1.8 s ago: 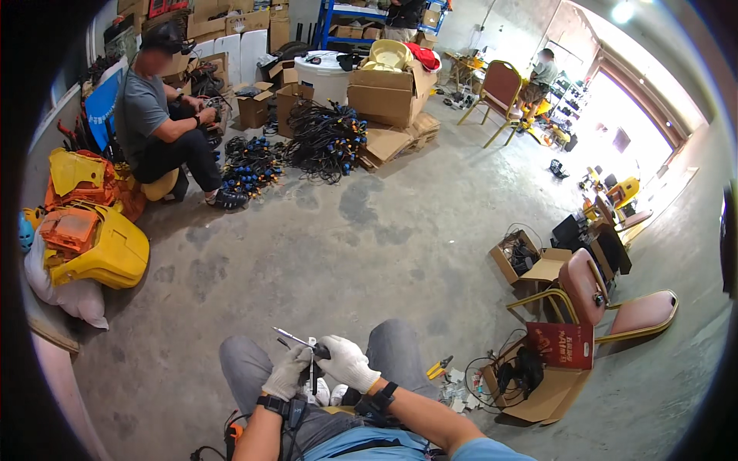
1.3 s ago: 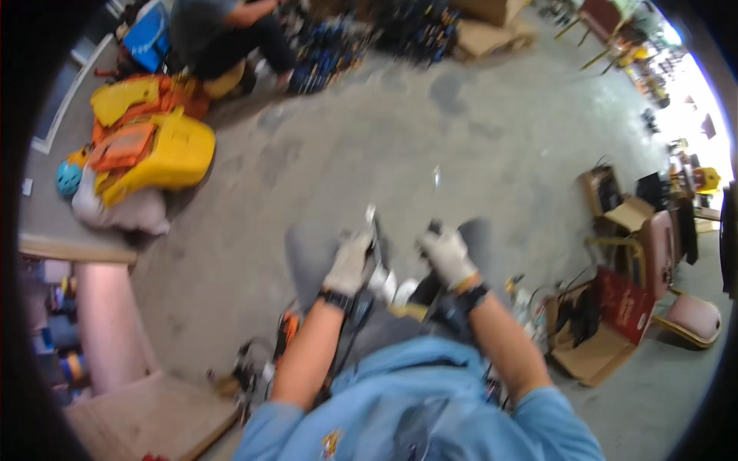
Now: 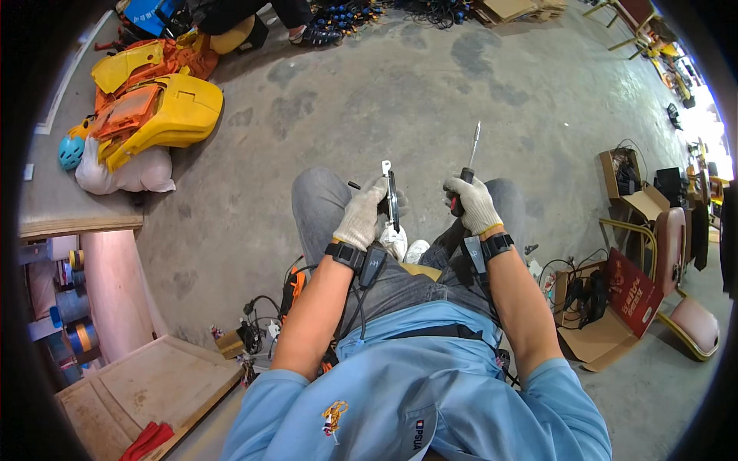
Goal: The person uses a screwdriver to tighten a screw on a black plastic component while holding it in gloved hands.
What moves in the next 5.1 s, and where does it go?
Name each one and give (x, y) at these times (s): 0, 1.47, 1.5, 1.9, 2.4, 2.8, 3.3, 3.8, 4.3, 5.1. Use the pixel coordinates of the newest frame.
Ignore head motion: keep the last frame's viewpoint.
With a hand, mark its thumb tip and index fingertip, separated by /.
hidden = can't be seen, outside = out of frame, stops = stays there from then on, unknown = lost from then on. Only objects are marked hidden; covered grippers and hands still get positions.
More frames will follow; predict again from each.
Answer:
black plastic component with metal bracket: (391, 198) (406, 203) (406, 204) (404, 203) (398, 202) (389, 191) (378, 186) (388, 178) (394, 183) (387, 188)
screwdriver with black and red handle: (468, 171) (443, 165) (443, 166) (441, 164) (449, 165) (445, 176) (443, 193) (457, 203) (449, 210) (442, 216)
left hand: (382, 181)/(394, 183) (392, 184)/(414, 204) (390, 184)/(413, 205) (391, 188)/(409, 209) (387, 185)/(408, 201) (375, 179)/(397, 188) (359, 175)/(385, 183) (373, 167)/(397, 177) (375, 173)/(399, 189) (374, 174)/(393, 196)
right hand: (447, 181)/(448, 182) (422, 187)/(415, 179) (423, 188)/(416, 179) (421, 188)/(413, 178) (430, 183)/(426, 179) (434, 200)/(438, 187) (451, 221)/(457, 194) (479, 230)/(475, 204) (473, 235)/(468, 209) (467, 229)/(455, 218)

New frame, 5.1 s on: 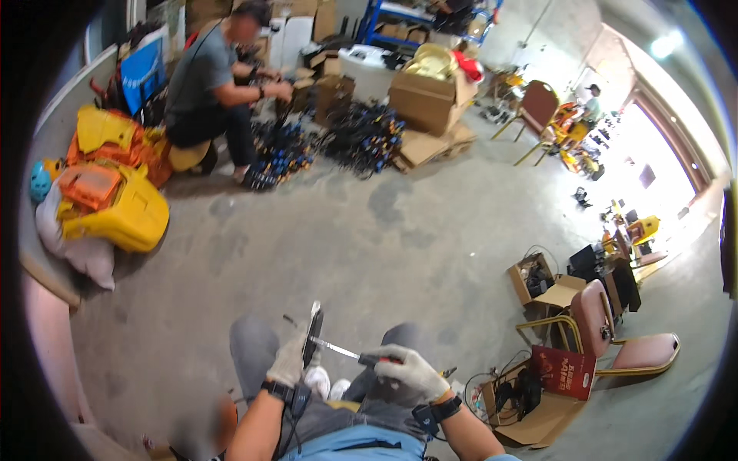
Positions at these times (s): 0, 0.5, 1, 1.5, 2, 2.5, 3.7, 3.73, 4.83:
right hand: (380, 366)/(370, 358) (384, 361)/(372, 356) (380, 364)/(367, 358) (379, 359)/(370, 349) (378, 352)/(379, 366) (394, 341)/(388, 350) (392, 338)/(386, 337) stops

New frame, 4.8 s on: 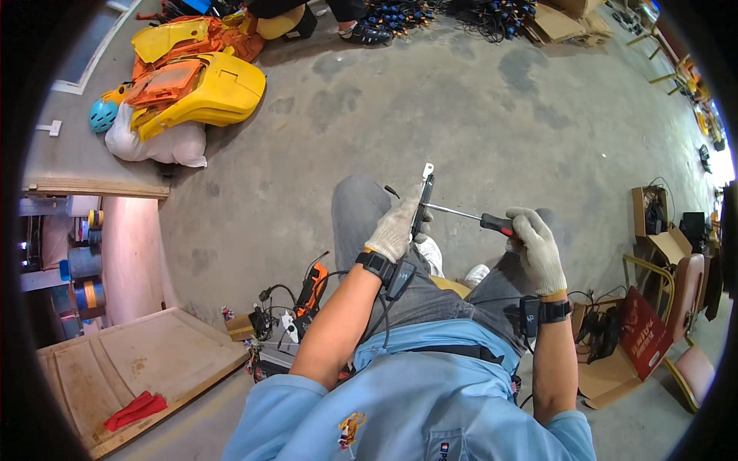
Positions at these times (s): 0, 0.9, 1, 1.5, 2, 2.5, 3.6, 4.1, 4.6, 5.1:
screwdriver with black and red handle: (479, 218) (481, 217) (482, 217) (484, 217) (486, 217) (487, 216) (498, 212) (470, 191) (438, 194) (474, 190)
left hand: (415, 186)/(427, 214) (413, 184)/(426, 210) (415, 185)/(428, 210) (420, 187)/(427, 208) (418, 190)/(427, 208) (420, 191)/(429, 209) (417, 190)/(426, 212) (419, 194)/(432, 212) (430, 207)/(435, 212) (417, 194)/(428, 208)
right hand: (515, 221)/(508, 218) (518, 219)/(506, 214) (520, 218)/(510, 210) (527, 213)/(515, 210) (528, 213)/(520, 209) (524, 222)/(521, 208) (538, 215)/(526, 212) (454, 215)/(460, 209) (437, 212)/(443, 198) (460, 204)/(463, 208)

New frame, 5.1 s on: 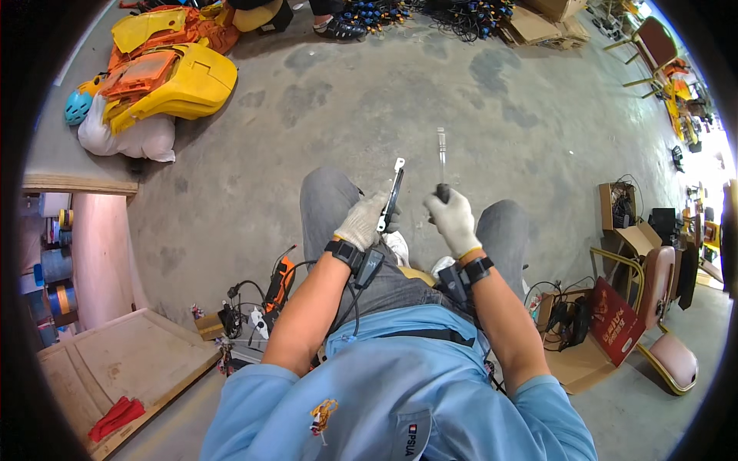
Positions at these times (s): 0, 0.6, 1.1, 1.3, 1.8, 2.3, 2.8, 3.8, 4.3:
screwdriver with black and red handle: (443, 182) (476, 193) (481, 183) (468, 185) (449, 231) (443, 234) (443, 234) (445, 226) (445, 224)
right hand: (429, 196)/(431, 199) (458, 201)/(459, 205) (464, 192)/(466, 197) (466, 210)/(468, 200) (476, 246)/(464, 233) (470, 246)/(457, 237) (473, 247)/(466, 250) (476, 228)/(473, 231) (482, 231)/(477, 216)

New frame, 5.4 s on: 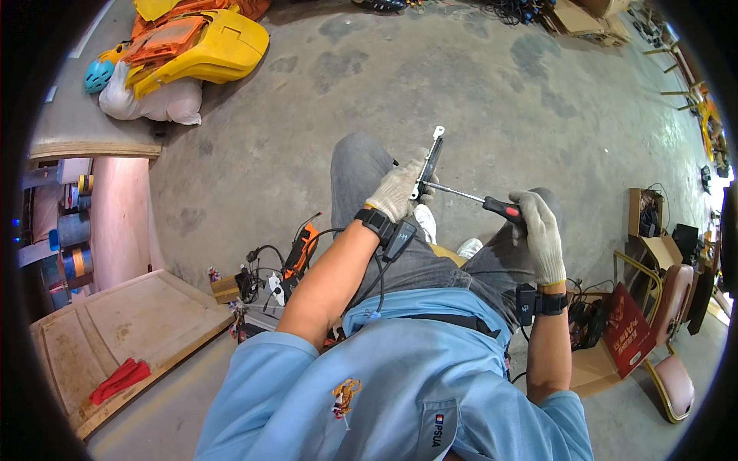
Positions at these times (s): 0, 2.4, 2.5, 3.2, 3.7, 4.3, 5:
screwdriver with black and red handle: (481, 201) (475, 201) (476, 203) (475, 199) (484, 205) (496, 191) (443, 169)
left hand: (418, 157)/(431, 170) (412, 161)/(423, 183) (413, 161)/(424, 183) (409, 157)/(421, 180) (422, 165)/(425, 188) (420, 154)/(433, 181) (428, 168)/(434, 179)
right hand: (519, 206)/(513, 199) (514, 201)/(505, 202) (511, 204)/(501, 201) (514, 198)/(503, 195) (508, 222)/(513, 209) (537, 197)/(524, 194) (434, 188)/(440, 176)

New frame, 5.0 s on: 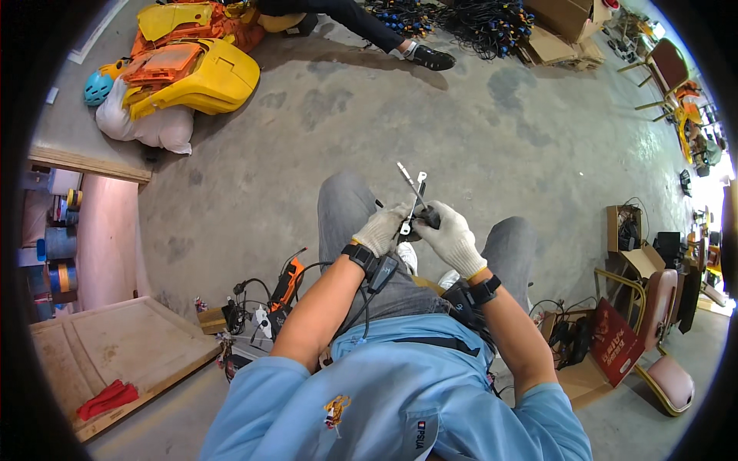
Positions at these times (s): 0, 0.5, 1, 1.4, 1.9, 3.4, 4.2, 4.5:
black plastic component with metal bracket: (413, 207) (414, 208) (413, 204) (411, 204) (421, 216) (437, 193) (422, 193) (403, 193)
screwdriver with black and red handle: (423, 204) (418, 210) (468, 208) (481, 208) (471, 205) (474, 204) (446, 209) (453, 216)
left hand: (409, 204)/(415, 214) (411, 225)/(412, 218) (407, 192)/(415, 214) (403, 193)/(413, 212) (413, 225)/(427, 210) (421, 184)/(430, 200) (408, 176)/(437, 191) (390, 176)/(414, 194)
right hand: (415, 222)/(421, 210) (417, 225)/(424, 215) (455, 222)/(456, 227) (464, 220)/(464, 221) (455, 213)/(457, 205) (454, 207)/(449, 206) (430, 214)/(429, 216) (442, 227)/(436, 227)

